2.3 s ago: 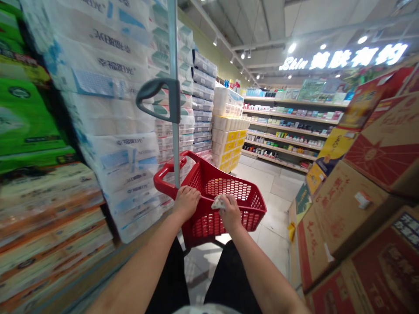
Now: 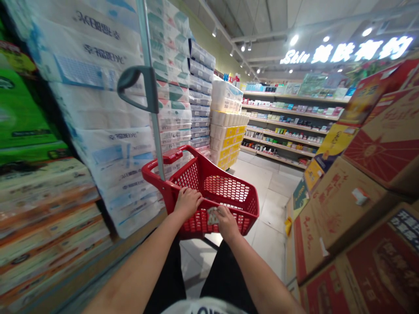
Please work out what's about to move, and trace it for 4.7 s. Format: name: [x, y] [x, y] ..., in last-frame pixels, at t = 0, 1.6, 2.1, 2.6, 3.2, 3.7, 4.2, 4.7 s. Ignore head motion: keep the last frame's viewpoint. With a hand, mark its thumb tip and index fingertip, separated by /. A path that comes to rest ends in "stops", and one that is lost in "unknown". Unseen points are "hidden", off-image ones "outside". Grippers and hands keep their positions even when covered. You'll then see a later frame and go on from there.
crumpled cleaning cloth: [213, 215] [230, 218] [233, 221] [237, 224] [226, 219] [217, 219] [209, 219] [210, 210]
left hand: [202, 197]/[201, 199] [201, 194]/[198, 196] [200, 194]/[198, 195] [200, 194]/[198, 195] [199, 195]/[198, 196] [200, 195]/[198, 196] [200, 195]/[199, 196] [208, 214]/[209, 205]
right hand: [219, 217]/[211, 215] [235, 221]/[228, 215] unknown

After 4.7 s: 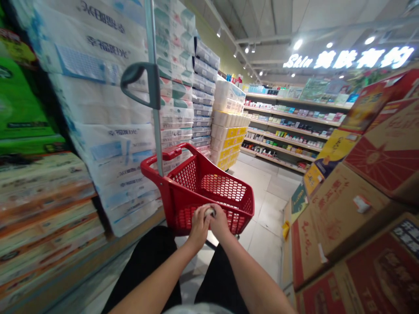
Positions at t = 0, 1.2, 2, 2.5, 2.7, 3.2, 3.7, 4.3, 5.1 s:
crumpled cleaning cloth: [209, 212] [189, 215] [194, 215] [200, 214] [203, 213] [187, 209] [184, 211] [190, 211] [197, 223]
left hand: [207, 215]/[208, 207] [189, 220]/[194, 215] [192, 219]/[194, 211] [196, 218]/[201, 211] [200, 217]/[205, 210] [186, 214]/[186, 208] [183, 214]/[182, 209] [190, 215]/[189, 209] [195, 223]/[197, 218]
right hand: [210, 216]/[206, 208] [215, 211]/[215, 210] [214, 218]/[212, 205] stops

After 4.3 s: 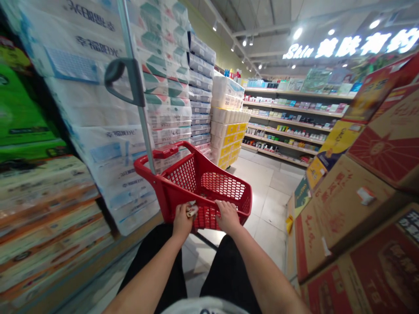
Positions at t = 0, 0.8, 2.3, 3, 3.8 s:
crumpled cleaning cloth: [191, 209] [199, 220] [197, 216] stops
left hand: [192, 212]/[191, 207] [197, 221]/[199, 216] [193, 217]/[196, 213] [194, 216]/[197, 211] [198, 215]/[201, 209]

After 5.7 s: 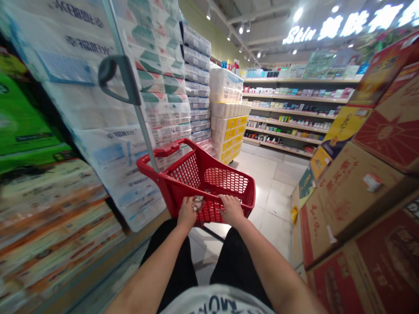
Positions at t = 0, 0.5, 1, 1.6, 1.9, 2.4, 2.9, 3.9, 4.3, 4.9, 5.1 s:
crumpled cleaning cloth: [198, 203] [189, 203] [178, 200] [183, 202] [186, 199] [188, 198] [189, 198] [191, 198] [195, 199] [196, 201] [197, 202]
left hand: [196, 205]/[197, 198] [187, 206]/[186, 199] [180, 203]/[178, 199] [187, 204]/[180, 196] [191, 201]/[182, 195] [189, 201]/[183, 191] [191, 202]/[186, 193] [194, 201]/[188, 193] [196, 204]/[192, 197] [194, 205]/[194, 199] [195, 206]/[196, 199]
right hand: [222, 209]/[219, 196] [221, 209]/[218, 196] [221, 210]/[218, 196] [218, 197]/[222, 202] [218, 192]/[224, 199] [219, 193]/[225, 199] [219, 190]/[226, 198] [221, 192]/[229, 198] stops

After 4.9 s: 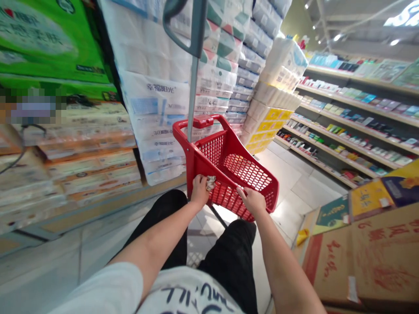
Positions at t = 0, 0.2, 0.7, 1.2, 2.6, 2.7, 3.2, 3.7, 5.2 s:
crumpled cleaning cloth: [209, 183] [211, 185] [218, 185] [220, 191] [224, 192] [222, 195] [223, 195] [226, 193] [229, 197]
left hand: [206, 187]/[208, 181] [208, 188]/[210, 182] [210, 189]/[217, 184] [217, 189]/[225, 188] [219, 193]/[227, 190] [218, 194]/[226, 192] [218, 194]/[225, 191] [217, 193]/[226, 190] [223, 196]/[229, 193]

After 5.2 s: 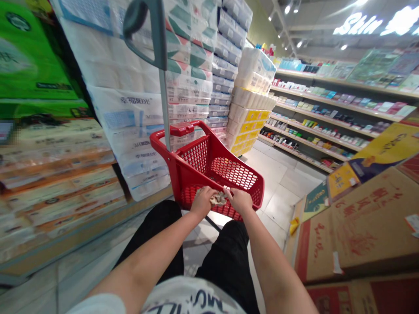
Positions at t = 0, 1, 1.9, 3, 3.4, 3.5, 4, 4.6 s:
crumpled cleaning cloth: [218, 199] [222, 204] [224, 205] [222, 199] [222, 200] [222, 202] [222, 208] [236, 193]
left hand: [212, 199]/[218, 195] [226, 207]/[225, 208] [220, 185]/[219, 186] stops
right hand: [225, 190]/[230, 197] [226, 215]/[222, 201] [229, 210]/[225, 204] [223, 205]/[221, 195] [226, 205]/[219, 198] [225, 208]/[219, 202] [225, 214]/[220, 207] [243, 195]/[240, 183]

